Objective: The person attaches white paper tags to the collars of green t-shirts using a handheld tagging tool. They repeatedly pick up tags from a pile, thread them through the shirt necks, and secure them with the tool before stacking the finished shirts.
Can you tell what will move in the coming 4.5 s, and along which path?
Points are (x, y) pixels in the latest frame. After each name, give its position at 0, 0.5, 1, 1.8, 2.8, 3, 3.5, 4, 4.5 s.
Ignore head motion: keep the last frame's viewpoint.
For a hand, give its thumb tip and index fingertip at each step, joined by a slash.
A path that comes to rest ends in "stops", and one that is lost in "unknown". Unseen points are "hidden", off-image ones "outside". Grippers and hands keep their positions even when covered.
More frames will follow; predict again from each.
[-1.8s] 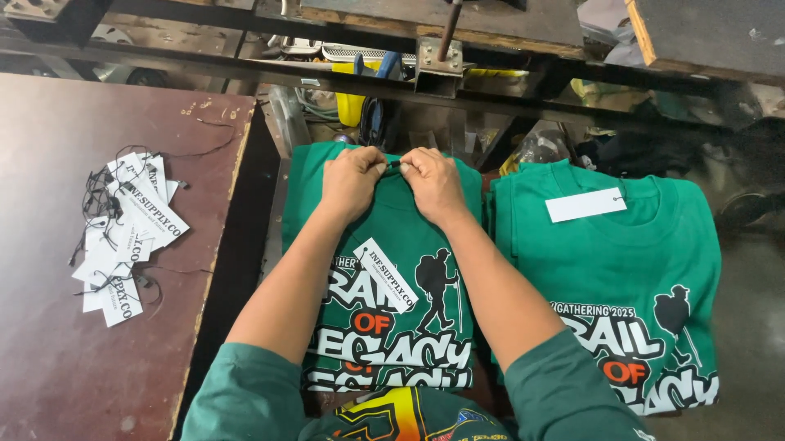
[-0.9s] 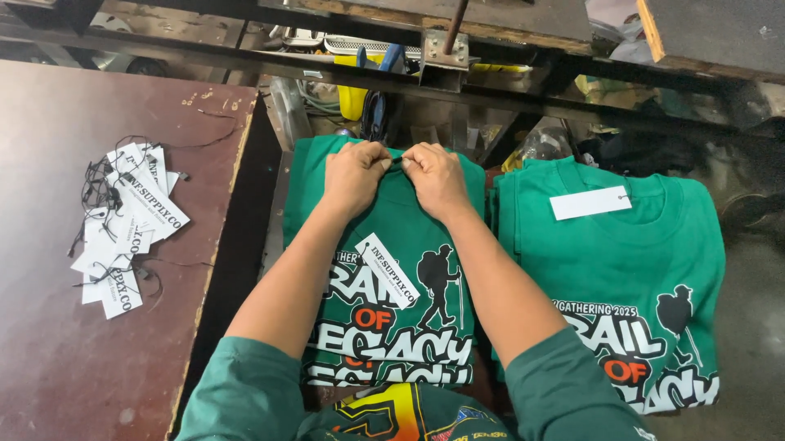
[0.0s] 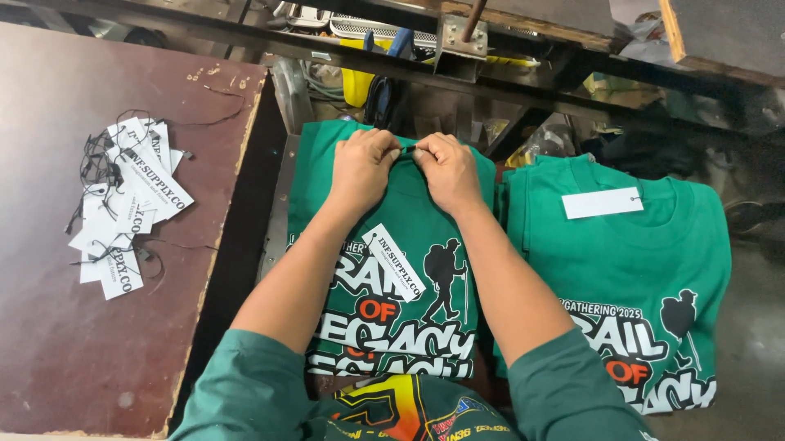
right hand: (416, 153)/(417, 157) (414, 153)/(417, 157) (413, 154)/(414, 158) (410, 157)/(412, 161) (411, 158)/(413, 161) (413, 156)/(414, 160) (411, 158)/(412, 157) (417, 163)/(415, 142) (416, 163)/(417, 138)

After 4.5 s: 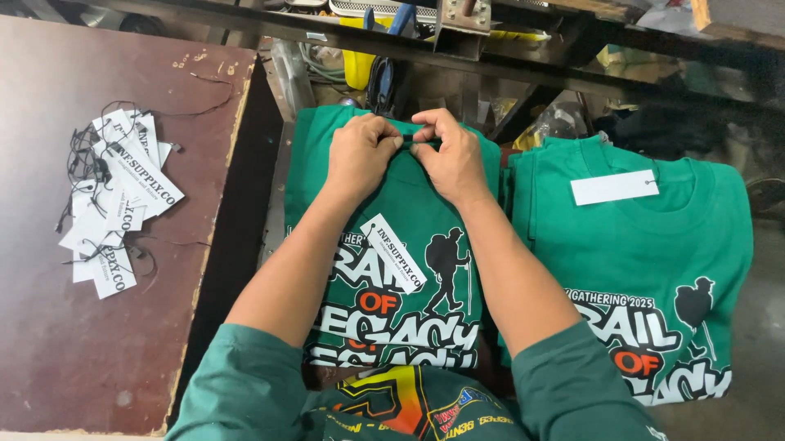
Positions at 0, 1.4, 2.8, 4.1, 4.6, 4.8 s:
white paper tag with string: (394, 252) (392, 253) (392, 252) (381, 187) (380, 169) (399, 160)
left hand: (397, 140)/(394, 140) (393, 138)/(393, 135) (396, 135)/(396, 132) (398, 131)/(402, 127) (416, 129)/(410, 128) (407, 116)/(402, 112)
right hand: (415, 149)/(415, 123) (414, 147)/(417, 123) (414, 147)/(417, 127) (523, 117)/(529, 123) (560, 151)/(565, 157) (561, 150)/(565, 159)

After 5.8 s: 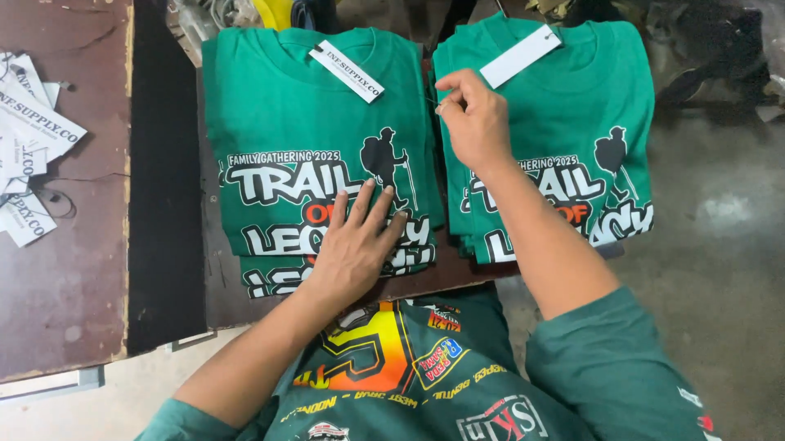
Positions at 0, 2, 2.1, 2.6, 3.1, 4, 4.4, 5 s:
green printed t-shirt: (319, 147) (504, 63) (591, 85) (549, 148) (549, 147) (521, 132) stops
white paper tag with string: (347, 71) outside (588, 12) (569, 78) (578, 81) stops
left hand: (385, 241)/(400, 215) (459, 127)/(458, 105) (560, 171)/(565, 136) (488, 65)/(457, 44) (478, 38)/(484, 20) (569, 111)/(552, 44) (561, 147)/(533, 72) (356, 140)/(298, 71)

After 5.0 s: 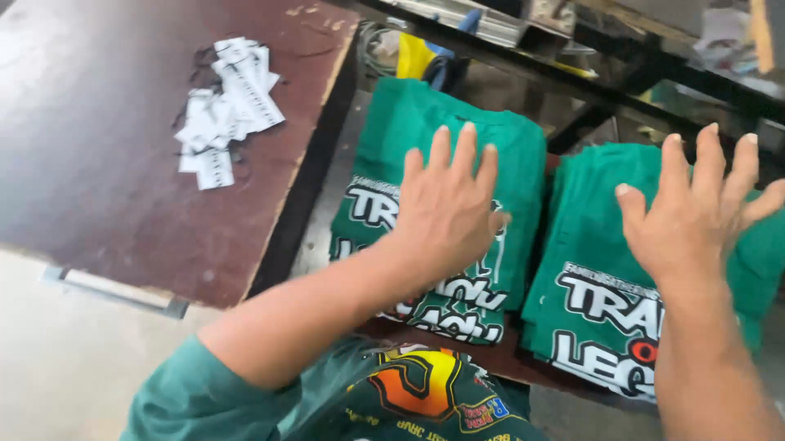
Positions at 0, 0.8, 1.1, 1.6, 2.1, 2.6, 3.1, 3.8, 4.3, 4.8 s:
white paper tag with string: (251, 96) (254, 94) (266, 92) (275, 67) (275, 43) (248, 17) (239, 9) (464, 120) (476, 190) (423, 232)
left hand: (500, 215)/(488, 145) (205, 48)/(216, 42) (203, 49)/(224, 38) (230, 23)/(249, 51) (247, 67)/(254, 63) (209, 23)/(220, 31) (216, 30)/(229, 30) (394, 113)/(395, 103) (456, 172)/(470, 167) (441, 187)/(446, 168)
right hand: (622, 190)/(674, 145) (275, 117)/(299, 111) (303, 102)/(311, 106) (327, 80)/(333, 87) (320, 51)/(323, 58) (302, 39)/(308, 46) (297, 30)/(305, 37) (485, 142)/(486, 139) (489, 183)/(480, 177) (449, 200)/(442, 191)

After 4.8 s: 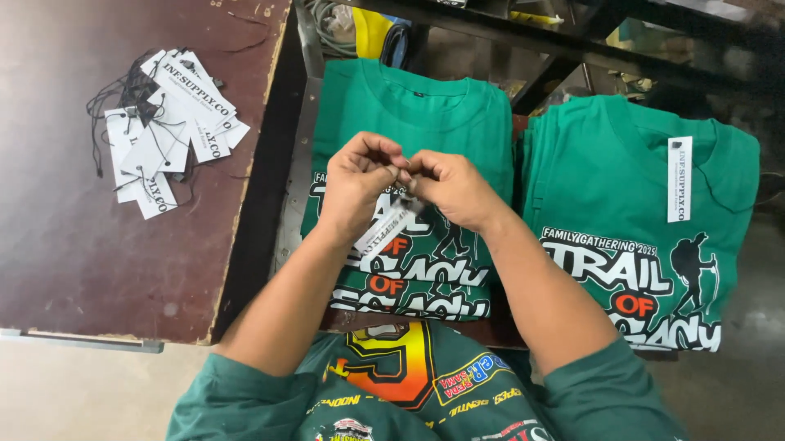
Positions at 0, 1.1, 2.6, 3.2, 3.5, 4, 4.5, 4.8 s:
white paper tag with string: (385, 227) (364, 255) (363, 262) (353, 279) (357, 260) (363, 232) stops
green printed t-shirt: (411, 178) (411, 178) (407, 184) (406, 224) (410, 218) stops
left hand: (397, 172)/(397, 151) (392, 159)/(389, 166) (409, 138)/(409, 144) (397, 131)/(402, 131) (392, 112)/(397, 110) (405, 118)/(404, 122) stops
right hand: (408, 183)/(398, 176) (417, 218)/(419, 189) (414, 247)/(415, 238) (438, 149)/(437, 132) (421, 131)/(419, 123) (427, 112)/(434, 116) (430, 107)/(433, 111) (415, 118)/(419, 115)

